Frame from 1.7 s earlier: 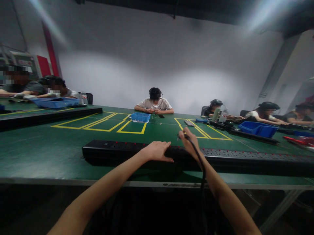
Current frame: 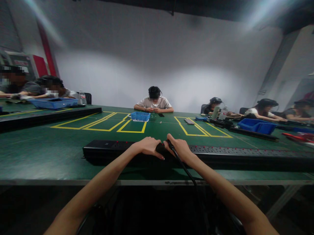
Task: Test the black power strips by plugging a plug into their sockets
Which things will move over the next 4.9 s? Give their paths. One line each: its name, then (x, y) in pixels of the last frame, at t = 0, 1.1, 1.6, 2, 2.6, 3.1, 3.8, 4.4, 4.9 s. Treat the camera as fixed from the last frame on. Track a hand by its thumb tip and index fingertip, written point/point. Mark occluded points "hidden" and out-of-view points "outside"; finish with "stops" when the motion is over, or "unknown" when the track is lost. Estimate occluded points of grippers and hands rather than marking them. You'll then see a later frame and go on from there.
long black power strip: (209, 156) (215, 157) stops
black plug with cord: (169, 142) (181, 146) stops
left hand: (162, 153)/(160, 147) (176, 155)/(175, 147) (176, 157)/(175, 149) (176, 157)/(175, 149) (176, 156)/(175, 148) stops
right hand: (166, 144)/(168, 140) (178, 145)/(180, 144) stops

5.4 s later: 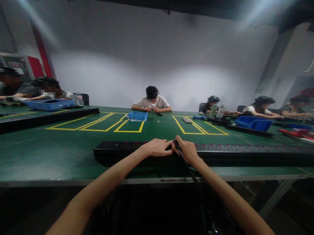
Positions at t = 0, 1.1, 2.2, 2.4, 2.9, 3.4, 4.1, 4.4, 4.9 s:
black plug with cord: (176, 144) (177, 144) (168, 138) (167, 135) (167, 144) stops
right hand: (174, 144)/(176, 143) (174, 144)/(176, 142) (164, 137)/(166, 137) (163, 137)/(165, 136) (165, 144)/(167, 143) stops

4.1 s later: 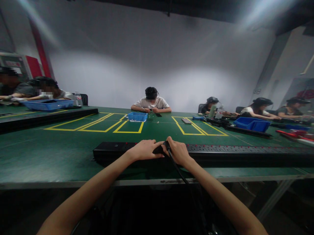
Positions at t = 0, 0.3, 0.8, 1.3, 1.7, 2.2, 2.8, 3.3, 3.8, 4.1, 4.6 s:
left hand: (164, 156)/(164, 142) (164, 156)/(165, 142) (164, 155)/(164, 143) (163, 153)/(164, 143) (163, 153)/(164, 144) (163, 153)/(163, 145) (163, 153)/(163, 144) (163, 154)/(163, 144) (163, 153)/(163, 144) (163, 154)/(162, 145) (161, 155)/(160, 136)

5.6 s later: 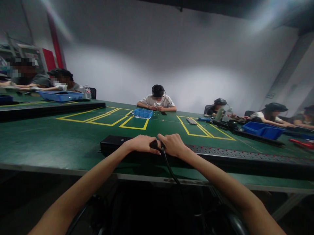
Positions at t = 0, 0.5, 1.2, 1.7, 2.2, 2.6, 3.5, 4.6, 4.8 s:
long black power strip: (215, 158) (215, 156) (214, 145) (207, 137) (200, 132) (195, 132) (189, 131) stops
black plug with cord: (162, 144) (162, 142) (171, 102) (171, 102) (171, 102) (166, 105) stops
left hand: (159, 153)/(156, 144) (160, 157)/(160, 144) (155, 154)/(160, 144) (158, 137)/(162, 130) (164, 132)/(163, 126) (164, 133)/(162, 128) stops
right hand: (161, 144)/(161, 139) (159, 145)/(162, 140) (199, 150)/(197, 141) (194, 135)/(192, 134) (187, 130)/(187, 128) (167, 129)/(167, 125) (163, 128)/(164, 127) stops

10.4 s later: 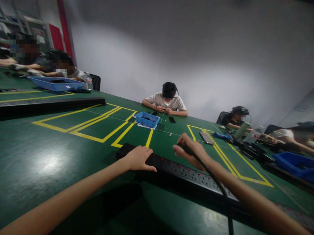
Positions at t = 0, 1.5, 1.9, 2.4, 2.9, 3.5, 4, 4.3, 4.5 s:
long black power strip: (216, 193) (221, 190) (232, 196) (224, 195) (225, 187) (220, 182) (201, 174) stops
black plug with cord: hidden (168, 163) (165, 164) (165, 164) (165, 164) (165, 164) (162, 162) stops
left hand: (156, 170)/(152, 155) (146, 168)/(144, 153) (143, 166)/(144, 154) unknown

